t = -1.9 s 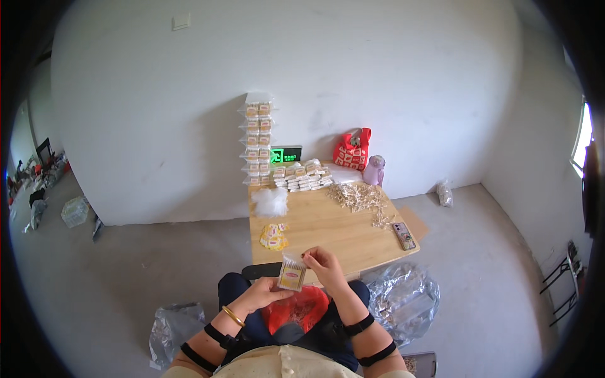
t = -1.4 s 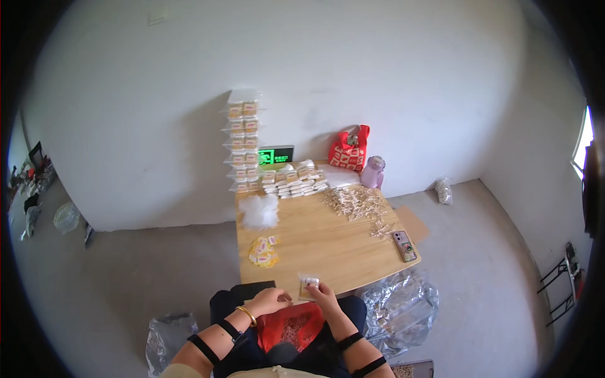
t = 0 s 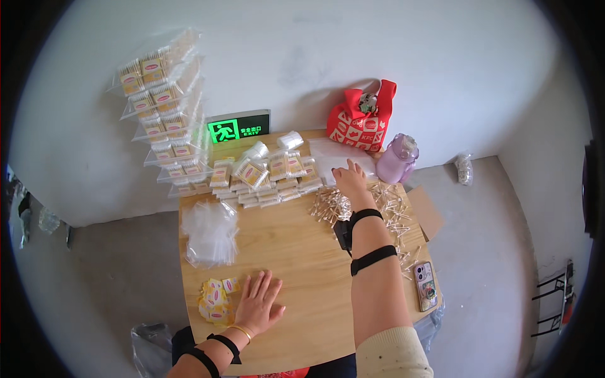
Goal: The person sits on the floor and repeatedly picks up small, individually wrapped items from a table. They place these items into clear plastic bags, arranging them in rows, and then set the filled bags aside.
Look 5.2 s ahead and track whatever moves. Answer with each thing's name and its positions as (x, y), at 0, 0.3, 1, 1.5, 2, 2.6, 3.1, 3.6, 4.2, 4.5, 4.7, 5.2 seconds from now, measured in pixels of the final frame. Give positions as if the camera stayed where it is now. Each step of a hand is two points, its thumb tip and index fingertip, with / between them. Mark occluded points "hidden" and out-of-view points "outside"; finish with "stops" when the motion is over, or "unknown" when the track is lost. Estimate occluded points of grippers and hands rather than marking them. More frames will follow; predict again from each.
large clear zip bag: (338, 161) (340, 147) (303, 339) outside outside outside outside outside outside outside outside outside
left hand: (284, 308)/(280, 281) (284, 310)/(281, 283) (277, 313)/(289, 306) (277, 370)/(288, 358) outside outside outside outside outside outside outside outside
right hand: (334, 171)/(340, 164) (355, 155)/(353, 151) (336, 339)/(333, 334) outside outside outside outside outside outside/(271, 364) outside/(276, 364) outside/(272, 362) outside/(254, 367)

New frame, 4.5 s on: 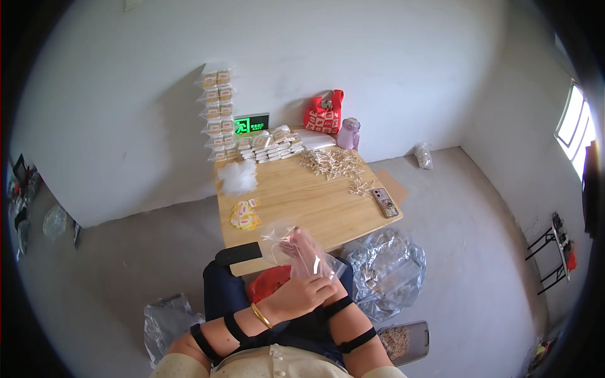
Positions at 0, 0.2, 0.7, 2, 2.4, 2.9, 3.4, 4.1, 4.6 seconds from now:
small cotton swab packet: (262, 141) (262, 141) (262, 141) (262, 141) (262, 141) (258, 143) (273, 165) (296, 213) (278, 239)
large clear zip bag: (301, 253) (303, 251) (302, 245) (214, 232) (207, 243) (206, 245) (209, 256) (209, 251) (230, 234)
left hand: (325, 297)/(333, 290) (328, 299)/(334, 293) (308, 291)/(307, 262) (169, 213)/(184, 215) (162, 226)/(178, 228) (164, 232)/(180, 234) (162, 239)/(177, 239) (156, 228)/(172, 228) (179, 209)/(195, 207)
right hand: (294, 232)/(288, 231) (296, 228)/(286, 227) (279, 223)/(276, 218) (294, 181)/(292, 184) (268, 146)/(280, 141) (261, 149)/(280, 138) (280, 176)/(290, 168) (297, 229)/(300, 222) (272, 259)/(267, 251)

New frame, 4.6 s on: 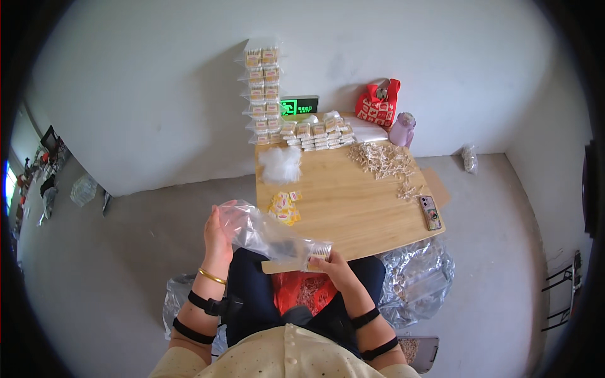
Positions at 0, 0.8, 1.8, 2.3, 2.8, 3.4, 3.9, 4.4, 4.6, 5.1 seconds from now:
small cotton swab packet: (319, 251) (325, 246) (312, 209) (313, 224) (291, 219) (297, 238) (305, 242) (292, 255) (290, 253) (287, 240)
large clear zip bag: (267, 236) (296, 219) (324, 228) (333, 251) (329, 256) (331, 272) (334, 272) (326, 278) (330, 272) (326, 265)
left hand: (212, 205)/(230, 203) (309, 224)/(294, 196) (346, 281)/(348, 276) (280, 185)/(292, 186) (292, 216)/(305, 214) (295, 235)/(309, 236) (302, 240)/(319, 235) (293, 239)/(312, 245) (289, 220)/(316, 233) (293, 228)/(310, 233)
right hand: (308, 267)/(303, 256) (320, 243)/(309, 229) (301, 212)/(308, 196) (300, 230)/(312, 209) (294, 249)/(304, 207) (296, 255)/(308, 222) (302, 247)/(322, 217) (301, 259)/(305, 219) (307, 257)/(305, 225) (304, 256)/(305, 237)

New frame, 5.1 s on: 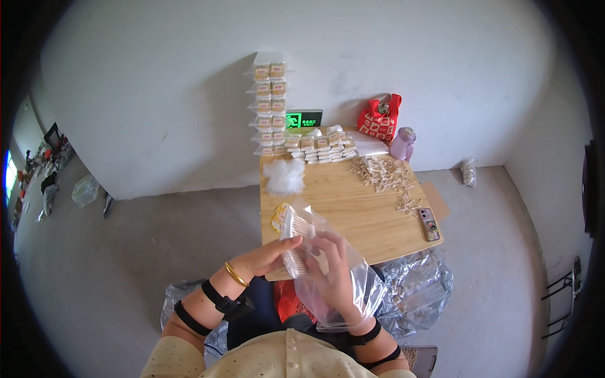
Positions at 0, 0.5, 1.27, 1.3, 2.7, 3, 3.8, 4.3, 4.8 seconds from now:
small cotton swab packet: (296, 244) (296, 253) (294, 242) (293, 242) (279, 258) (275, 262) (280, 262) (272, 270) (258, 275)
large clear zip bag: (331, 270) (328, 280) (327, 275) (327, 275) (320, 284) (319, 286) (321, 285) (314, 288) (298, 280)
left hand: (300, 235)/(316, 241) (280, 218)/(315, 244) (282, 226)/(313, 237) (280, 224)/(312, 236) (283, 244)/(298, 252) (269, 232)/(297, 243) (275, 236)/(300, 241) (280, 253)/(294, 247) (255, 249)/(272, 253)
right hand: (310, 262)/(312, 243) (302, 285)/(302, 260) (292, 270)/(307, 243) (291, 271)/(306, 242) (290, 275)/(302, 247) (290, 281)/(295, 250) (291, 285)/(293, 269) (282, 284)/(280, 269) (308, 293)/(295, 274)

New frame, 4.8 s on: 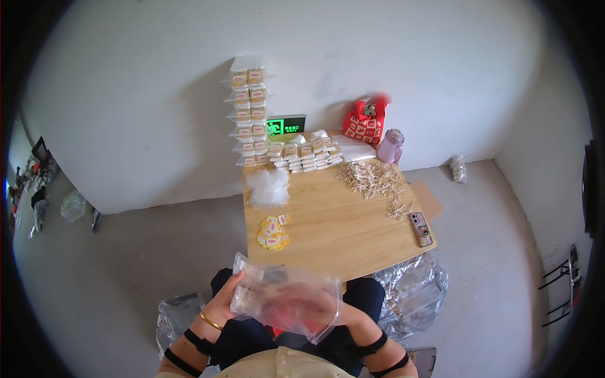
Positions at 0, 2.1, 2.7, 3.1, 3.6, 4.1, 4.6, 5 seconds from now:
small cotton swab packet: (246, 296) (255, 273) (266, 271) (269, 284) (267, 290) (267, 293) (271, 299) (272, 299)
large clear zip bag: (287, 300) (280, 273) (301, 278) (308, 291) (308, 293) (306, 295) (309, 303) (309, 301)
small cotton swab packet: hidden (352, 258) (331, 282) (299, 277) (289, 283) (289, 284) (285, 290) (284, 290)
left hand: (241, 271)/(259, 272) (246, 249)/(266, 254) (264, 251)/(280, 254) (273, 261)/(287, 268) (273, 262)/(289, 268) (275, 269)/(288, 275) (283, 289)/(292, 278) (286, 282)/(293, 267)
right hand: (298, 316)/(283, 298) (352, 268)/(356, 256) (328, 298)/(322, 284) (297, 286)/(291, 271) (298, 291)/(290, 270) (302, 289)/(301, 268) (288, 303)/(290, 274) (293, 300)/(286, 272)

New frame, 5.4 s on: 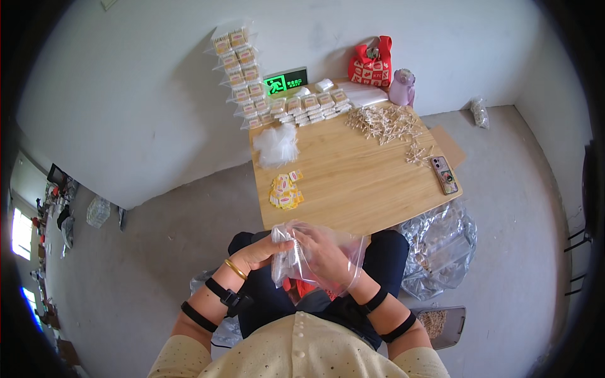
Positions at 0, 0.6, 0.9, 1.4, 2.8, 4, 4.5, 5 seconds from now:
small cotton swab packet: (280, 257) (282, 256) (281, 258) (281, 259) (277, 225) stops
large clear zip bag: (319, 257) (320, 258) (321, 258) (321, 260) (306, 233) (307, 230) stops
small cotton swab packet: (291, 249) (291, 248) (289, 249) (290, 251) (286, 227) stops
left hand: (292, 243)/(299, 235) (295, 242)/(299, 224) (296, 244)/(298, 223) (297, 245)/(300, 222) (297, 231)/(288, 208) (306, 237)/(297, 215) stops
right hand: (305, 256)/(292, 228) (301, 258)/(297, 232) (303, 257)/(302, 231) (305, 255)/(304, 234) (302, 248)/(295, 232) (328, 216)/(315, 219) (344, 213)/(327, 216) (350, 196)/(348, 203)

